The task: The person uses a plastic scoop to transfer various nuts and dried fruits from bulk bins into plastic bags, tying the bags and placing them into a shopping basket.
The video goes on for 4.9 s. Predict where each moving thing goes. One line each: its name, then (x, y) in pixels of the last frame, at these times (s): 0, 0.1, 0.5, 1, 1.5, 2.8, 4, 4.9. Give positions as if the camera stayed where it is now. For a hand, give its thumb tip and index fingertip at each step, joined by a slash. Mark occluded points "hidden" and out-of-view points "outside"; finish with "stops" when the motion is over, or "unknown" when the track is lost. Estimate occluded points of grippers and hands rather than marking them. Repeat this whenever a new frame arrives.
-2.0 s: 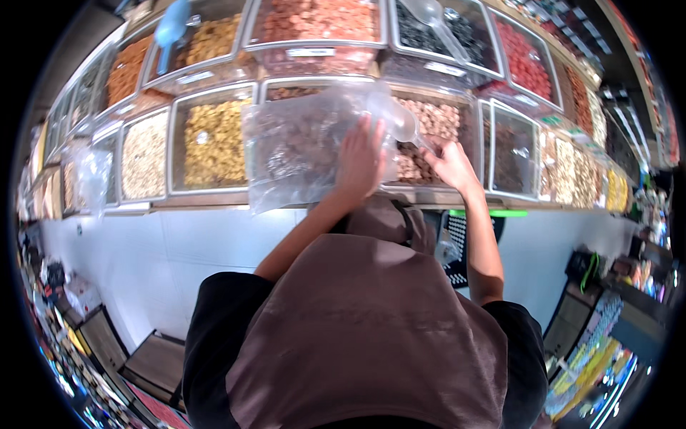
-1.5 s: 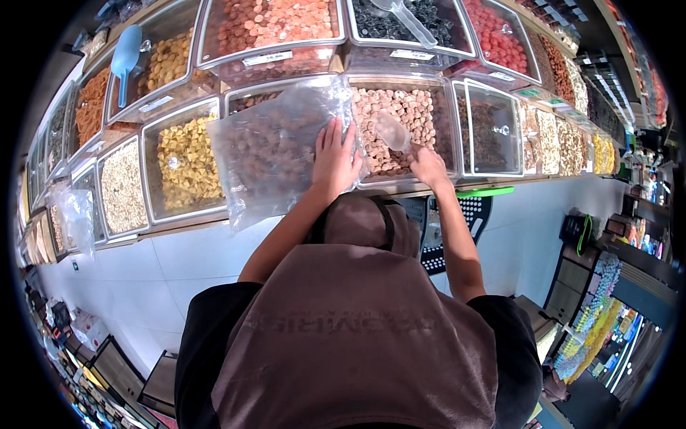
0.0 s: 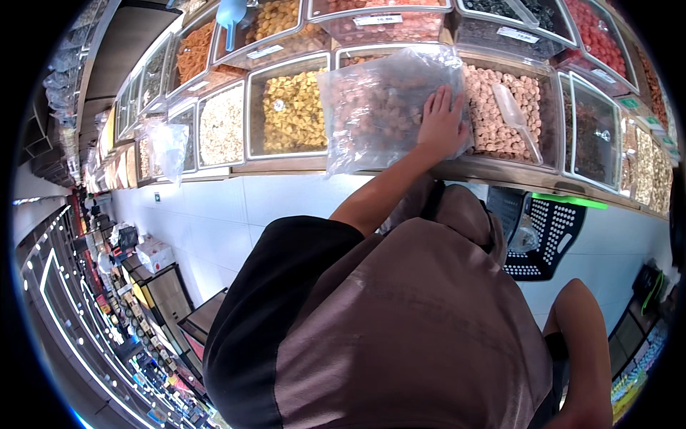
clear plastic scoop: (512, 114) (512, 114) (512, 114) (512, 114) (504, 108) (489, 97) (494, 103) (494, 103)
clear plastic bag with dried fruit: (390, 107) (387, 109) (386, 109) (389, 108) (388, 108) (394, 105) (493, 265) (517, 304)
left hand: (462, 124)/(458, 95) (456, 124)/(450, 95) (456, 122)/(452, 93) (454, 125)/(449, 95) (452, 123)/(449, 95) (452, 146)/(446, 116) (370, 304)/(379, 278) (496, 288)/(508, 272)

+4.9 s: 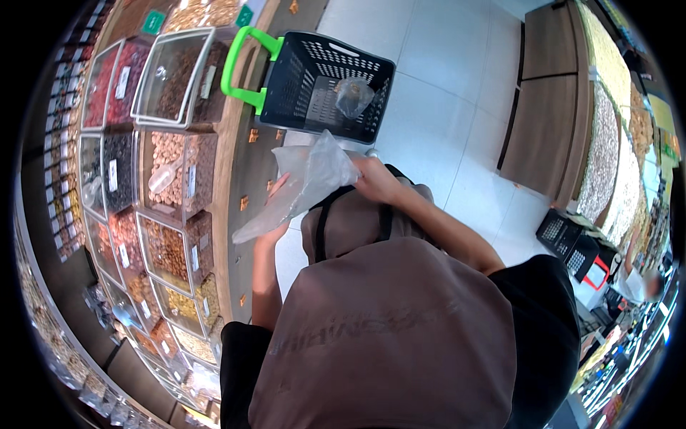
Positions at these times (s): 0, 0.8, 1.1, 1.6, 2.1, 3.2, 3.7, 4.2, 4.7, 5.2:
clear plastic bag with dried fruit: (305, 180) (341, 116) (336, 123) (340, 122) (311, 239) stops
black shopping basket with green handle: (324, 88) (324, 88) (324, 88) (324, 88) (324, 88) (367, 75) (363, 70) (354, 125) (338, 216) (331, 268)
left hand: (296, 199)/(287, 178) (309, 126)/(301, 129) (309, 126)/(304, 127) (327, 126)/(322, 126) (264, 59)/(264, 50) (336, 124)/(332, 111) (346, 124)/(344, 122) (339, 208)/(338, 207) (394, 287)/(393, 286) (384, 269)/(382, 271)
right hand: (351, 176)/(339, 170) (363, 134)/(367, 141) (352, 136)/(359, 143) (359, 135)/(361, 139) (278, 108)/(284, 106) (348, 141)/(355, 135) (364, 126)/(373, 125) (357, 209)/(363, 205) (405, 280)/(403, 270) (381, 260)/(376, 257)

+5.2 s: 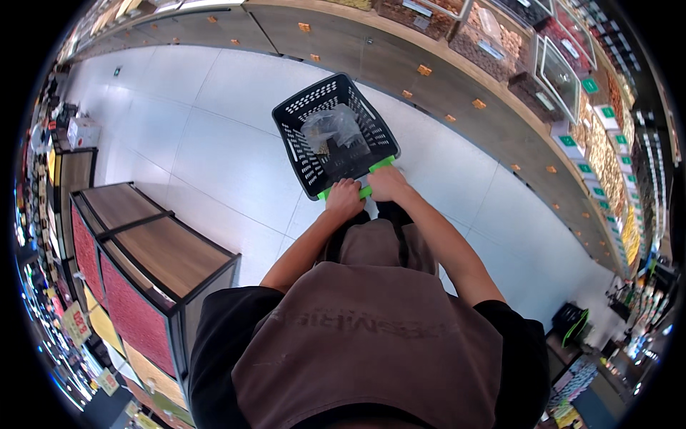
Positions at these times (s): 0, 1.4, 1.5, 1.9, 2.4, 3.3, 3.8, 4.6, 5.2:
black shopping basket with green handle: (334, 134) (302, 102) (297, 100) (276, 85) (250, 70) (213, 54) (194, 53) (176, 49) (166, 48)
left hand: (362, 195)/(357, 193) (329, 148)/(325, 154) (326, 141)/(322, 148) (301, 111)/(299, 115) (272, 82)/(271, 88) (222, 57)/(221, 64) (203, 50)/(202, 56) (177, 47)/(176, 54) (164, 52)/(164, 57)
right hand: (377, 193)/(378, 188) (346, 134)/(346, 131) (342, 128)/(342, 125) (317, 96)/(319, 95) (286, 71)/(289, 68) (231, 43)/(233, 43) (212, 37)/(214, 37) (183, 39)/(186, 38) (167, 41)/(170, 41)

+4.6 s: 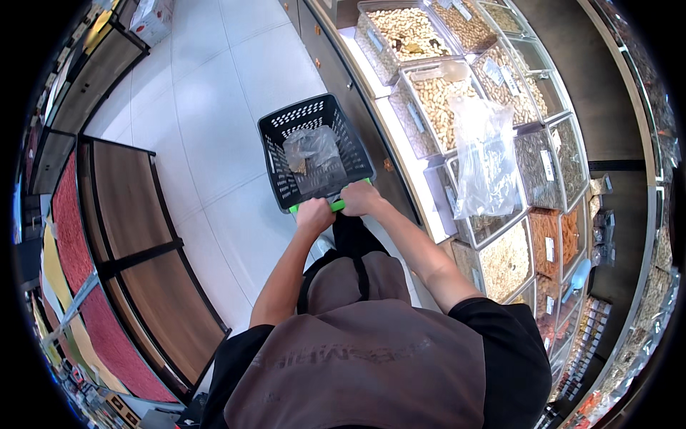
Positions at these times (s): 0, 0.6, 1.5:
black shopping basket with green handle: (315, 151) (305, 110) (286, 75)
left hand: (332, 210)/(324, 212) (306, 170)/(299, 171) (293, 112)/(286, 116)
right hand: (349, 209)/(352, 203) (323, 163)/(325, 160) (326, 91)/(335, 79)

